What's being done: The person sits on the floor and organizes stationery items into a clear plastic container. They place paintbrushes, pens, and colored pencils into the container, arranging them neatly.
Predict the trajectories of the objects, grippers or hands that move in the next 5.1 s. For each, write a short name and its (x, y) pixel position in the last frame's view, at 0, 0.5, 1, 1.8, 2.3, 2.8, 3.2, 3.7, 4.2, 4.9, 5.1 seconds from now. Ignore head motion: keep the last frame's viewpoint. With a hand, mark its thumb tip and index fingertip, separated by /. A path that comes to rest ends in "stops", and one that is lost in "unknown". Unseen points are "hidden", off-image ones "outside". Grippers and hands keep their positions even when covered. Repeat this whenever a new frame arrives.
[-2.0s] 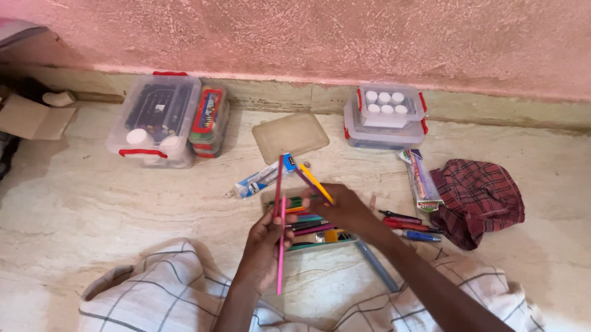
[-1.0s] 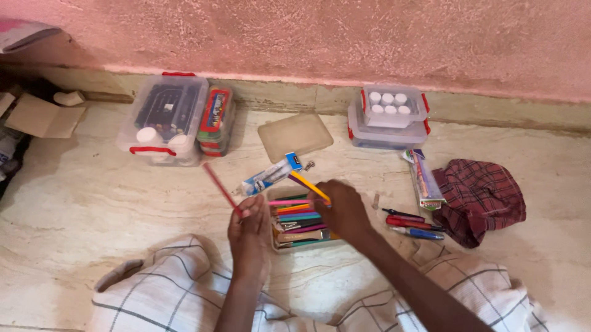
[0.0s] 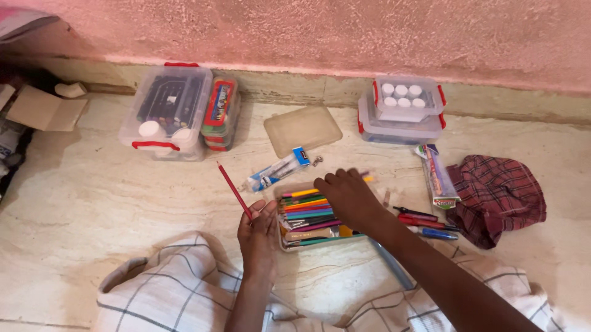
red pencil: (236, 193) (253, 180) (262, 185) (249, 189) (324, 191) (294, 191) (289, 187) hidden hidden hidden hidden
yellow and purple pencils: (325, 187) (300, 213) (298, 216) (304, 205) (311, 197) stops
slim gray-blue case: (393, 264) (393, 264) (393, 264) (393, 264) (393, 264) (393, 264) (393, 264) (393, 264) (393, 264) (393, 264) (394, 243)
left hand: (257, 210)/(264, 202) (270, 208)/(279, 189) (291, 216)/(287, 193) (267, 208)/(272, 199) (312, 223)/(314, 217) (282, 228)/(289, 214) (279, 228)/(276, 205) (283, 227)/(284, 205) (325, 238)/(314, 217) (328, 237)/(321, 217) (328, 242)/(319, 210)
right hand: (334, 198)/(320, 188) (309, 236)/(296, 222) (298, 225)/(300, 200) (323, 210)/(314, 203) (321, 201)/(325, 186) (322, 219)/(317, 205) (299, 196)/(302, 196) (336, 213)/(331, 208) (343, 217)/(339, 215) (383, 242)/(394, 241) (375, 242)/(385, 240)

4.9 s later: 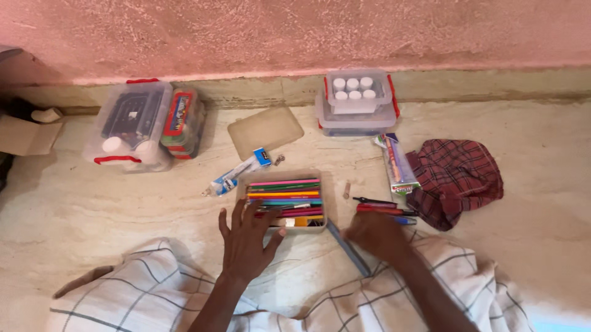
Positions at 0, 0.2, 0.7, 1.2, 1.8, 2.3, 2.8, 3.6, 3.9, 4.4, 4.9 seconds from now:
slim gray-blue case: (348, 248) (344, 232) (328, 219) (289, 188) (292, 184) (278, 191) stops
red marker: (380, 209) (380, 209) (380, 209) (380, 209) (373, 209) (365, 207) (369, 210) (299, 189) (295, 189) (297, 181) (298, 172)
blue and white correction pen: (402, 220) (402, 220) (402, 220) (402, 220) (380, 217) (363, 214) (372, 225) (309, 194) (308, 195) (290, 193) (272, 190)
maroon plaid cloth: (454, 180) (454, 180) (454, 180) (454, 180) (454, 180) (454, 180) (454, 180) (462, 182) (442, 191) (307, 217) (306, 204)
left hand: (283, 233)/(276, 214) (283, 237)/(271, 207) (311, 241)/(303, 209) (273, 197)/(279, 183) (278, 192)/(278, 184) (279, 228)/(279, 216) (325, 233)/(319, 216) (303, 206)/(313, 213) (299, 208)/(311, 211) (318, 233)/(316, 212) (300, 225)/(309, 213)
right hand: (349, 234)/(360, 232) (338, 234)/(349, 232) (335, 223)/(335, 215) (339, 214)/(339, 210) (379, 217)/(374, 195) (365, 221)/(370, 203) (364, 203)/(360, 202) (432, 195)/(454, 180) (456, 194)/(455, 197) (324, 197)/(336, 171) (323, 184)/(318, 191)

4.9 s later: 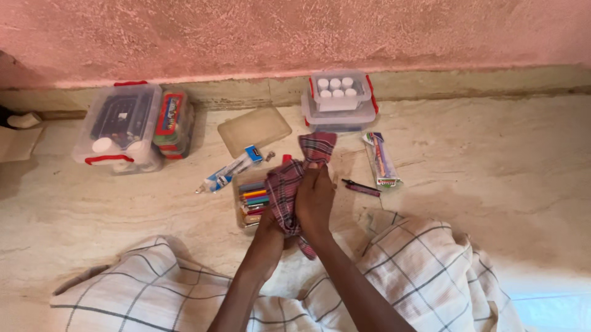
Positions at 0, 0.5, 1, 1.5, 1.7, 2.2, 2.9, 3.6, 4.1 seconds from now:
red marker: (286, 161) (232, 172) (233, 189) (242, 186) (276, 180) (299, 185) (304, 178) (258, 184) (273, 184)
blue and white correction pen: (263, 177) (244, 175) (246, 189) (255, 182) (287, 178) (305, 189) (290, 193) (274, 197) (274, 197)
maroon plaid cloth: (295, 187) (295, 250) (315, 242) (279, 269) (289, 268) (294, 270) (299, 271) (288, 265) (287, 263)
left hand: (290, 209)/(298, 199) (240, 190)/(253, 190) (239, 202)/(251, 204) (249, 201)/(256, 200) (283, 188)/(287, 192) (304, 195)/(293, 194) (316, 196)/(297, 198) (251, 205)/(245, 194) (251, 193)/(257, 181)
right hand: (311, 170)/(306, 177) (296, 233)/(290, 225) (298, 271)/(304, 270) (268, 258)/(266, 264) (287, 260)/(285, 258) (285, 263)/(280, 260) (289, 262)/(282, 256) (283, 264)/(282, 262) (282, 263)/(280, 262)

